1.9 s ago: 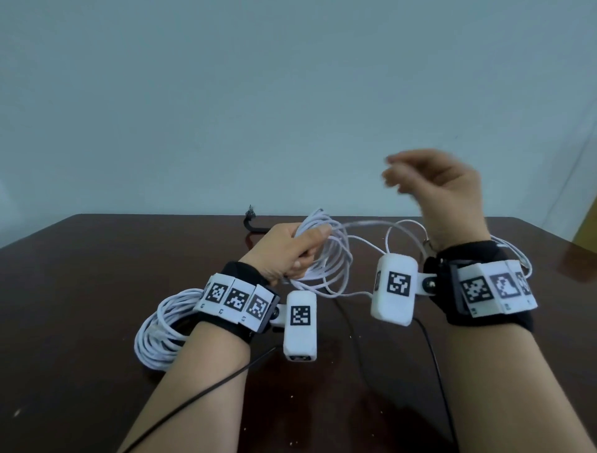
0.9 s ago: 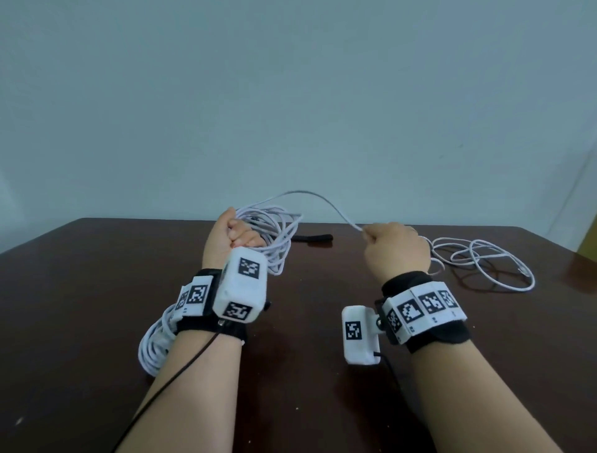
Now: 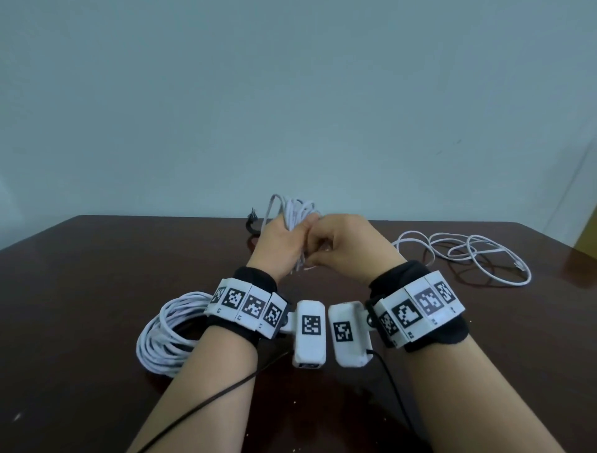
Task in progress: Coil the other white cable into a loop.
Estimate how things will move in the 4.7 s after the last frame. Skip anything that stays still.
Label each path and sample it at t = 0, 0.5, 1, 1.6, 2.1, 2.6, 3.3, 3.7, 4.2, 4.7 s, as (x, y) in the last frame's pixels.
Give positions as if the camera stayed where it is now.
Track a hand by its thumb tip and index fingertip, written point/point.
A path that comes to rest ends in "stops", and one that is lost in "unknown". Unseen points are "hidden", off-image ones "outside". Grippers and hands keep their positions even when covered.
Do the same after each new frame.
white cable: (297, 213) (314, 232) (332, 215) (316, 249) (316, 253) (344, 252) (300, 226) (302, 219) (292, 205) (303, 219)
left hand: (314, 210)/(318, 224) (295, 203)/(301, 229) (292, 198)/(301, 234) (324, 239)/(335, 228) (334, 225)/(338, 240) (288, 200)/(296, 235) (242, 201)/(248, 232) (239, 188)/(255, 220) (302, 198)/(296, 227) (314, 208)/(307, 239)
right hand: (309, 262)/(312, 258) (316, 259)/(333, 189) (326, 234)/(329, 213) (351, 218)/(348, 223) (349, 219)/(345, 219) (335, 197)/(339, 198) (346, 236)/(345, 243) (367, 212)/(362, 213) (315, 256)/(314, 244) (317, 254)/(320, 237)

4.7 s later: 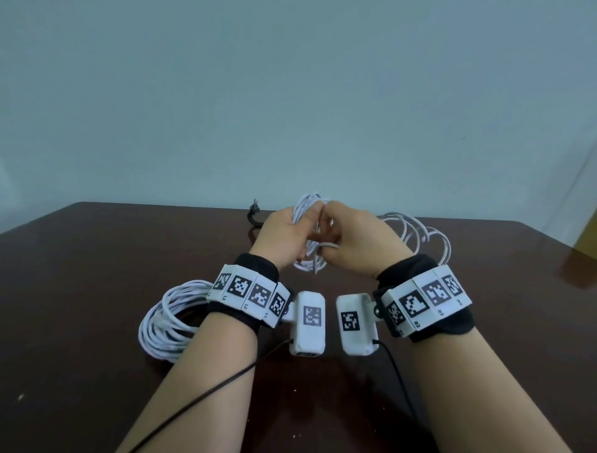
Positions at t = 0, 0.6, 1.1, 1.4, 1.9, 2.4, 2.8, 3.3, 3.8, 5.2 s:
white cable: (308, 210) (326, 238) (337, 212) (328, 219) (300, 213) (279, 203) (285, 214) (281, 194) (328, 233) (319, 220)
left hand: (319, 199)/(311, 231) (304, 194)/(306, 232) (306, 208)/(304, 233) (273, 181)/(278, 213) (242, 189)/(259, 211) (229, 182)/(238, 212) (224, 186)/(245, 210) (295, 182)/(303, 203) (341, 211)/(339, 243) (255, 176)/(269, 208)
right hand: (321, 246)/(324, 229) (347, 222)/(361, 221) (326, 230)/(330, 223) (357, 195)/(318, 217) (342, 224)/(340, 223) (335, 239)/(334, 254) (353, 233)/(350, 230) (316, 253)/(310, 238) (314, 250)/(342, 211) (366, 202)/(393, 226)

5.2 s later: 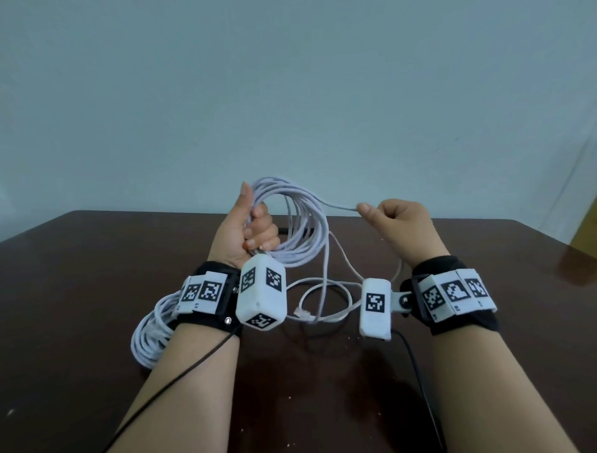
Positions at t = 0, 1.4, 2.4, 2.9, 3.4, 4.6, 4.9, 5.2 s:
white cable: (310, 224) (326, 267) (335, 252) (331, 246) (266, 202) (242, 202) (254, 206) (263, 206)
left hand: (244, 182)/(259, 213) (322, 200)/(340, 243) (308, 202)/(298, 226) (292, 193)/(300, 213) (214, 192)/(234, 217) (192, 191)/(212, 218) (218, 185)/(232, 200) (252, 185)/(247, 199)
right hand: (358, 205)/(385, 229) (300, 225)/(331, 226) (320, 201)/(338, 221) (332, 194)/(337, 216) (292, 298)/(293, 260) (354, 220)/(342, 211) (344, 242)/(330, 242) (305, 243)/(303, 244)

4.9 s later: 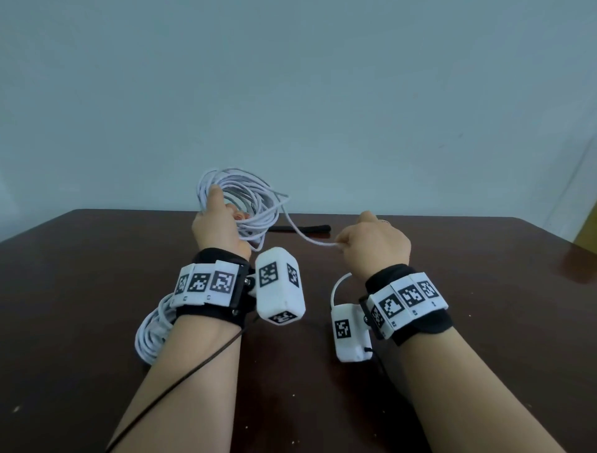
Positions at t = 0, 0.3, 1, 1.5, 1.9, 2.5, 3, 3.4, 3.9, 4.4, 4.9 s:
white cable: (257, 204) (266, 204) (318, 236) (297, 231) (272, 225) (315, 230) (301, 212) (270, 209) (238, 209) (276, 209) (304, 211)
left hand: (221, 183)/(235, 197) (255, 182)/(250, 197) (318, 197)/(305, 220) (306, 210)/(288, 214) (264, 191)/(258, 211) (283, 190)/(278, 212) (246, 181)/(254, 202) (221, 196)/(223, 223) (191, 202)/(207, 220) (281, 181)/(264, 193) (328, 219)/(308, 208)
right hand: (347, 240)/(333, 240) (308, 240)/(306, 242) (307, 221)/(336, 218) (330, 217)/(348, 221) (336, 239)/(383, 227) (345, 214)/(372, 175) (351, 208)/(338, 201) (311, 222)/(309, 213) (330, 232)/(317, 229) (296, 237)/(297, 243) (300, 236)/(338, 216)

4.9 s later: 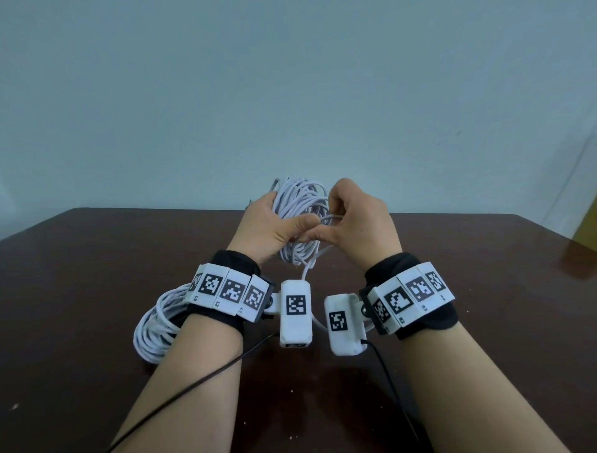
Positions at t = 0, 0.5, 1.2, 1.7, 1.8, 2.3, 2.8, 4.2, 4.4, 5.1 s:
white cable: (302, 207) (302, 212) (317, 244) (321, 242) (315, 229) (267, 206) (267, 206) (278, 223) (293, 224) (307, 224)
left hand: (326, 216)/(307, 205) (320, 219)/(310, 211) (299, 210)/(303, 218) (298, 199)/(293, 210) (289, 193)/(282, 213) (241, 187)/(244, 207) (241, 187)/(242, 206) (261, 201)/(261, 223) (279, 201)/(285, 217) (314, 210)/(320, 218)
right hand: (298, 233)/(337, 213) (314, 207)/(324, 191) (313, 220)/(306, 198) (322, 202)/(325, 206) (322, 200)/(331, 195) (332, 217)/(343, 226) (321, 219)/(354, 207) (334, 192)/(338, 210) (318, 200)/(324, 215) (306, 229)/(325, 237)

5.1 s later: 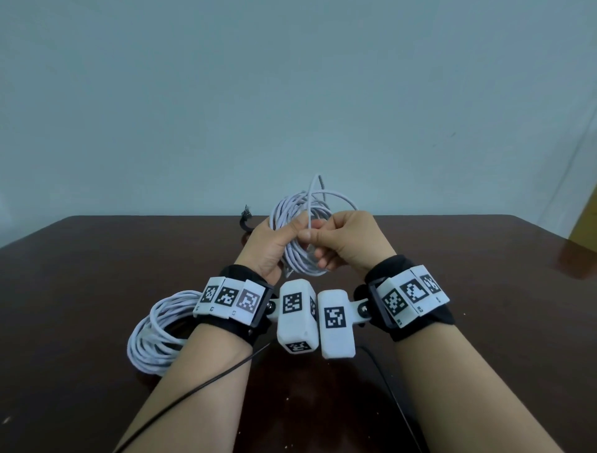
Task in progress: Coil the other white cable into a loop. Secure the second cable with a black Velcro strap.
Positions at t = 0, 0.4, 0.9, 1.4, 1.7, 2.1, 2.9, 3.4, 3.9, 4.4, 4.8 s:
white cable: (300, 229) (316, 227) (318, 232) (319, 221) (320, 215) (322, 209) (274, 230) (242, 219) (250, 216) (296, 222) (302, 234)
black Velcro straps: (244, 222) (244, 222) (244, 222) (244, 222) (244, 222) (244, 222) (244, 222) (275, 229) (271, 236) (331, 225) (312, 184)
left hand: (307, 215)/(315, 223) (282, 200)/(288, 208) (287, 210)/(282, 221) (291, 224)/(266, 235) (294, 221)/(295, 223) (300, 213)/(311, 221) (227, 201)/(227, 228) (189, 205)/(188, 233) (197, 204)/(198, 231) (263, 190)/(262, 208) (287, 190)/(279, 213)
right hand: (300, 234)/(319, 242) (330, 199)/(341, 190) (325, 192)/(309, 198) (308, 235)/(308, 225) (314, 228)/(313, 220) (325, 213)/(334, 222) (300, 188)/(288, 215) (286, 232)/(301, 224) (294, 247)/(299, 247) (355, 204)/(339, 196) (341, 208)/(327, 184)

